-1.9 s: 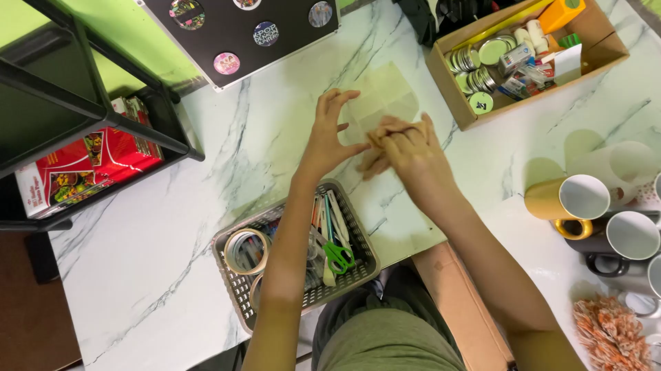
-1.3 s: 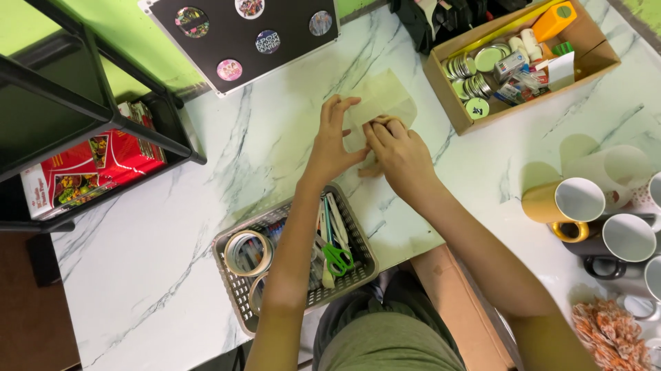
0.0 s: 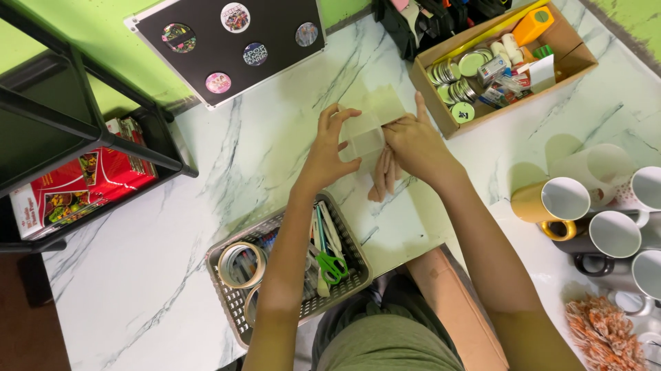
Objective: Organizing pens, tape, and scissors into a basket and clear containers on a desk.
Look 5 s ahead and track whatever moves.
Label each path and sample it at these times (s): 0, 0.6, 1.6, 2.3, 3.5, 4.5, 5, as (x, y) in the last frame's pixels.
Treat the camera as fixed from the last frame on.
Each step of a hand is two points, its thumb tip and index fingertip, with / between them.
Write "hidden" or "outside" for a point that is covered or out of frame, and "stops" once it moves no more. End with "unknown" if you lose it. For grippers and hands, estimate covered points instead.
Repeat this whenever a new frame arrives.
clear plastic compartment organizer: (370, 126) (383, 130) (442, 252) (431, 272) (451, 251) (424, 177) (392, 155)
tan cleaning cloth: (384, 170) (465, 206) (573, 288) stops
left hand: (360, 162)/(359, 115) (375, 171)/(359, 105) (466, 299)/(428, 255) (460, 317)/(429, 274) (398, 274)/(444, 250) (416, 222)/(403, 184) (391, 188)/(368, 165)
right hand: (394, 140)/(385, 131) (499, 215)/(500, 202) (517, 329)/(519, 266) (579, 296)/(557, 248) (515, 273)/(481, 262) (491, 190)/(457, 215) (429, 177)/(427, 173)

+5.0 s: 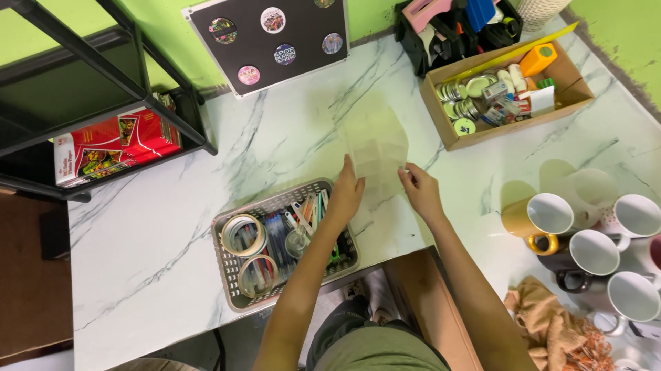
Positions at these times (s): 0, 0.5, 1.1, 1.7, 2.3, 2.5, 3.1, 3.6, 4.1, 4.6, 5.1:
clear plastic compartment organizer: (376, 155) (377, 174) (360, 167) stops
stack of cream masking tape rolls: (243, 235) (243, 235) (243, 235) (243, 235) (215, 236) (206, 242) (231, 263) (236, 258) (237, 231) (273, 206) (291, 204)
thin tape roll: (258, 276) (258, 276) (258, 276) (258, 276) (258, 276) (237, 278) (247, 252) (243, 251) (249, 223) (281, 202) hidden
clear-handled scissors: (296, 237) (296, 237) (296, 237) (278, 237) (271, 230) (271, 230) hidden hidden hidden hidden hidden
left hand: (362, 177)/(343, 153) (359, 176)/(349, 168) (281, 198)/(279, 188) (270, 256)/(267, 238) (238, 252)/(228, 246) (223, 252)/(212, 250) (255, 273)/(233, 259) (248, 267)/(244, 255) (254, 243)/(244, 233) (281, 223)/(277, 212) (298, 230)/(296, 209)
right hand: (399, 173)/(399, 170) (394, 163)/(400, 170) (333, 207)/(329, 196) (294, 249)/(287, 222) (242, 276)/(242, 269) (239, 271)/(244, 259) (241, 236)/(248, 230) (237, 242)/(238, 236) (272, 264)/(266, 237) (293, 259)/(288, 230) (299, 239)/(297, 223)

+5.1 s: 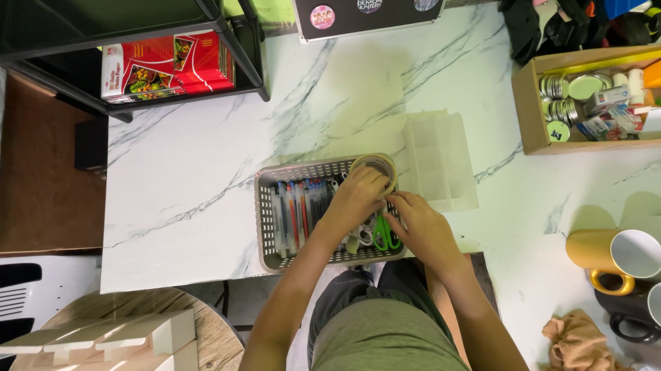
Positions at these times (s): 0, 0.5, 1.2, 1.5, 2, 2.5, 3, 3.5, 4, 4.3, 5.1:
bunch of black-capped clear pens: hidden hidden hidden hidden (287, 201) (291, 202) (297, 193) (330, 195) (378, 186) (409, 163) (433, 139)
left hand: (381, 205)/(387, 183) (295, 208)/(289, 199) (289, 224)/(279, 212) (284, 222)/(275, 209) (285, 218)/(279, 215) (303, 215)/(289, 219) (298, 208)/(291, 207) (328, 199)/(331, 182) (378, 193)/(391, 186) (411, 171)/(424, 161) (433, 107)/(456, 106)
right hand: (387, 215)/(388, 198) (334, 226)/(330, 216) (304, 216)/(297, 212) (309, 215)/(302, 211) (309, 213)/(306, 203) (309, 211)/(307, 199) (309, 206)/(306, 183) (331, 194)/(327, 165) (369, 169)/(357, 157) (406, 150)/(398, 133) (445, 138)/(442, 110)

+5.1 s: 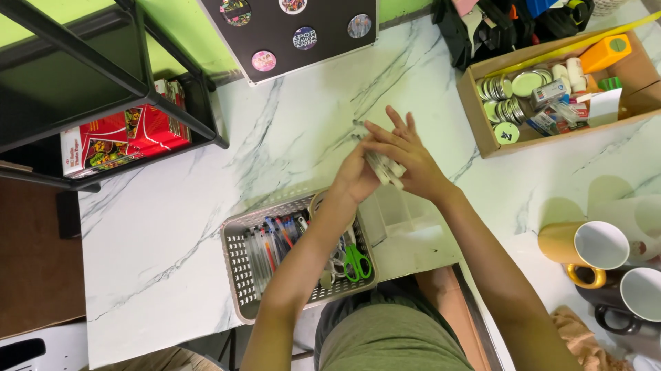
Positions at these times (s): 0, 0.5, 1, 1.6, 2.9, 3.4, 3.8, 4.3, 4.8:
bunch of black-capped clear pens: (380, 160) (403, 156) (390, 166) (383, 162) (378, 189) stops
bunch of black-capped clear pens: (257, 260) (257, 260) (257, 260) (257, 260) (257, 260) (253, 248) (252, 247) (262, 246) (264, 244)
left hand: (370, 132)/(390, 127) (373, 157)/(400, 167) (362, 186)/(373, 175) (374, 189)/(365, 169) (316, 223)/(314, 208) (267, 267)/(241, 259) (258, 260)/(237, 253) (267, 259)/(253, 254) (273, 256)/(264, 256)
right hand: (381, 165)/(367, 143) (393, 158)/(390, 154) (382, 166)/(378, 164) (373, 170)/(376, 138) (338, 236)/(327, 209) (283, 276)/(268, 272) (286, 276)/(266, 269) stops

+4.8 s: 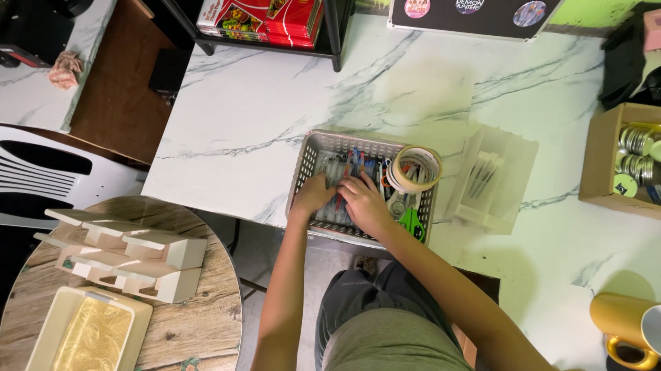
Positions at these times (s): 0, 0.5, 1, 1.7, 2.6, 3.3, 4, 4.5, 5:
bunch of black-capped clear pens: (333, 173) (332, 169) (396, 198) (585, 198) (581, 181) (521, 204) (523, 188) stops
left hand: (335, 189)/(325, 184) (333, 177)/(320, 173) (404, 205)/(405, 209) (554, 212)/(542, 200) (631, 198)/(640, 184) (544, 191)/(562, 177) (444, 149)/(448, 137) (351, 187)/(346, 180) (356, 188)/(345, 163)
right hand: (349, 204)/(339, 189) (350, 197)/(343, 184) (396, 186)/(382, 181) (608, 192)/(632, 167) (540, 189)/(541, 180) (537, 196)/(555, 181) (496, 179)/(506, 152) (370, 206)/(369, 200) (363, 204)/(361, 189)

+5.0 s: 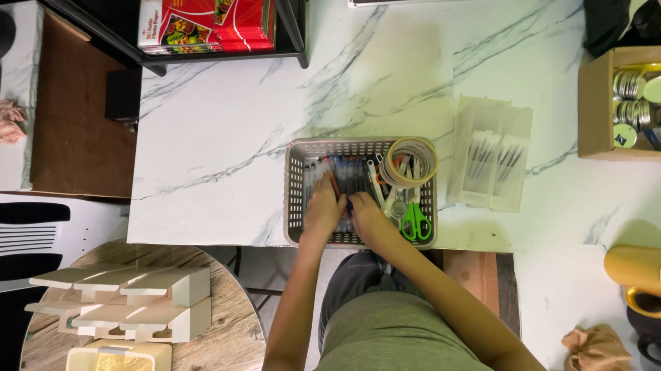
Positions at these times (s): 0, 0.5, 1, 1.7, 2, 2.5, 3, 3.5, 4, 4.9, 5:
bunch of blue-capped pens: (349, 183) (344, 191) (344, 194) (343, 193) (350, 193) (357, 190) (370, 183) (388, 198) (447, 190) (524, 141) (523, 135)
left hand: (344, 196)/(327, 172) (340, 200)/(340, 189) (338, 196)/(336, 186) (335, 196)/(333, 184) (341, 198)/(342, 186) (339, 199)/(334, 187) (356, 186)/(354, 172) (350, 188)/(365, 184) (451, 198)/(452, 177) (541, 115)/(526, 140) (539, 111)/(523, 136)
right hand: (354, 213)/(350, 197) (342, 198)/(350, 181) (349, 197)/(350, 182) (350, 194)/(352, 189) (345, 198)/(346, 191) (353, 190)/(356, 171) (366, 188)/(362, 191) (385, 197)/(375, 197) (437, 207)/(445, 175) (561, 143)/(527, 129) (553, 138)/(522, 124)

